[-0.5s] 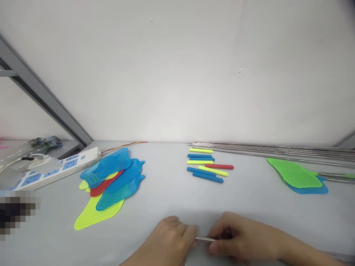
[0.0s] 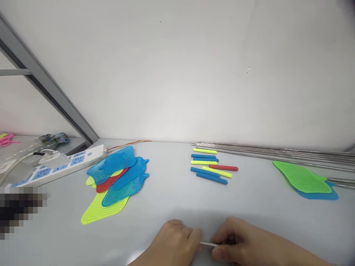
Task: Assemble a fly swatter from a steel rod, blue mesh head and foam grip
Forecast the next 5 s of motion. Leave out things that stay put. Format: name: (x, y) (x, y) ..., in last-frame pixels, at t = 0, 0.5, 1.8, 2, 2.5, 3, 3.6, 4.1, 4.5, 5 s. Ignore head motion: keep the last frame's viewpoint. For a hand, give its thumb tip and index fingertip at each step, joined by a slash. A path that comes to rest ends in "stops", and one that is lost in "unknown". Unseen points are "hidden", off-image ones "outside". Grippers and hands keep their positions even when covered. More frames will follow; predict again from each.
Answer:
telescopic steel rod: (211, 245) (213, 257) (213, 243) (214, 243) (213, 241) (212, 244) (212, 246) (207, 239) (211, 243) (210, 237)
left hand: (193, 244)/(192, 251) (199, 257)/(195, 263) (201, 248)/(189, 249) (199, 245)/(186, 248) (197, 237)/(191, 252) (196, 239)/(193, 255) (199, 241)/(193, 259) (196, 234)/(193, 252) (203, 242)/(206, 255) (197, 235)/(191, 248)
right hand: (216, 256)/(235, 264) outside (218, 256)/outside (219, 257)/outside (217, 254)/(213, 265) (215, 255)/outside (213, 257)/outside (207, 254)/outside (210, 258)/(212, 265) (215, 251)/(216, 259)

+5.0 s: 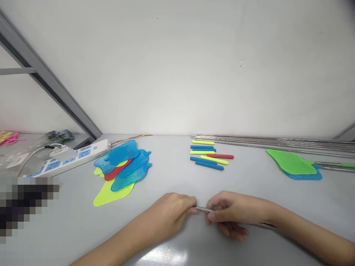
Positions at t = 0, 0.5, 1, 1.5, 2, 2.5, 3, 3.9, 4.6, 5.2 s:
telescopic steel rod: (207, 210) (205, 210) (209, 222) (209, 230) (209, 232) (206, 223) (205, 211) (203, 212) (204, 207) (204, 206)
left hand: (195, 209)/(191, 220) (195, 209)/(190, 221) (192, 230)/(195, 234) (190, 246)/(195, 242) (193, 250)/(197, 245) (191, 229)/(193, 238) (187, 212)/(187, 223) (193, 216)/(190, 223) (193, 204)/(185, 215) (193, 202)/(183, 215)
right hand: (211, 219)/(212, 227) (211, 216)/(214, 229) (214, 229)/(216, 239) (213, 238)/(228, 248) (210, 242)/(228, 246) (207, 234)/(222, 242) (210, 215)/(221, 232) (205, 215)/(215, 233) (208, 208)/(215, 228) (207, 208)/(212, 227)

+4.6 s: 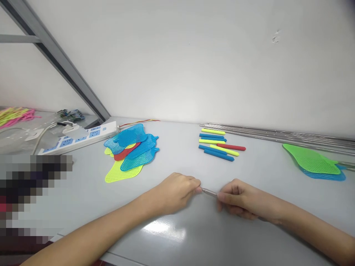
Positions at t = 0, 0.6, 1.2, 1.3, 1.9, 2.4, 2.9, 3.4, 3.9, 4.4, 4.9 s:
telescopic steel rod: (212, 193) (212, 192) (212, 195) (213, 191) (222, 179) (211, 172) (213, 173) (209, 183) (204, 183) (203, 185) (204, 187)
left hand: (201, 190)/(192, 199) (201, 187)/(190, 198) (206, 195)/(205, 197) (205, 191)/(204, 193) (186, 155)/(186, 156) (189, 163)/(191, 156) (209, 190)/(217, 169) (207, 188)/(203, 188) (215, 193)/(191, 189) (212, 190)/(190, 192) (211, 192)/(188, 193)
right hand: (217, 195)/(222, 213) (215, 194)/(219, 212) (217, 197)/(213, 210) (219, 196)/(213, 208) (227, 193)/(219, 205) (230, 178)/(221, 189) (231, 183)/(219, 189) (226, 189)/(220, 203) (229, 197)/(221, 202) (225, 191)/(229, 205) (221, 196)/(225, 209)

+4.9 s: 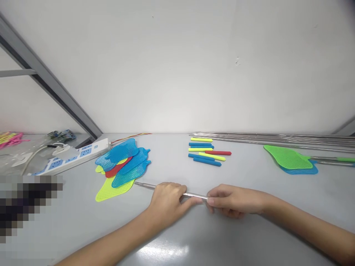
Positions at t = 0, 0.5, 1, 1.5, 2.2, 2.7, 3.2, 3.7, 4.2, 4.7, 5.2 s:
telescopic steel rod: (193, 195) (192, 198) (192, 198) (192, 198) (194, 200) (194, 203) (192, 198) (192, 195) (190, 192) (189, 186) (185, 180)
left hand: (200, 199)/(179, 204) (198, 201)/(184, 196) (197, 201)/(185, 202) (195, 201)/(189, 201) (195, 202)/(190, 201) (195, 204)/(191, 203) (194, 201)/(186, 204) (194, 198)/(184, 201) (193, 195)/(182, 197) (188, 188)/(181, 184) (185, 182)/(171, 185)
right hand: (207, 202)/(213, 215) (206, 204)/(210, 218) (205, 203)/(209, 218) (206, 204)/(208, 218) (208, 204)/(210, 219) (209, 208)/(212, 220) (207, 205)/(210, 217) (212, 218)/(206, 214) (211, 212)/(205, 213) (208, 194)/(204, 208) (210, 182)/(206, 195)

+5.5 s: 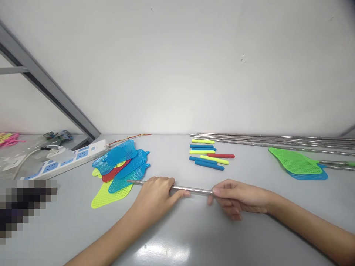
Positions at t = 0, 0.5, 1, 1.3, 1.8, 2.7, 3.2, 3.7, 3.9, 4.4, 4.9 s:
telescopic steel rod: (189, 189) (190, 191) (190, 191) (191, 191) (191, 190) (192, 196) (192, 202) (191, 203) (191, 204) (192, 207) (192, 208)
left hand: (188, 190)/(170, 198) (190, 191)/(172, 198) (190, 192)/(173, 198) (191, 191)/(173, 199) (191, 191)/(173, 199) (195, 206)/(173, 199) (200, 226)/(176, 208) (204, 227)/(178, 210) (204, 228)/(178, 212) (203, 226)/(180, 215) (203, 224)/(180, 217)
right hand: (215, 191)/(211, 205) (216, 193)/(213, 205) (216, 192)/(213, 206) (216, 193)/(213, 206) (216, 192)/(212, 205) (215, 203)/(222, 219) (213, 206)/(220, 223) (213, 207)/(221, 224) (211, 208)/(220, 224) (212, 209)/(218, 224) (211, 212)/(218, 227)

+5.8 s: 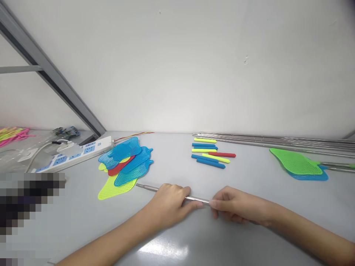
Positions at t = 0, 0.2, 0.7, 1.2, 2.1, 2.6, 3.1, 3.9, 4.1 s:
telescopic steel rod: (195, 199) (196, 196) (198, 191) stops
left hand: (202, 203)/(184, 206) (200, 199)/(183, 198) (194, 191)/(173, 195) (196, 196)/(174, 198) (195, 194)/(175, 197) stops
right hand: (211, 202)/(217, 219) (211, 199)/(216, 216) (212, 196)/(218, 210) (214, 197)/(222, 216) stops

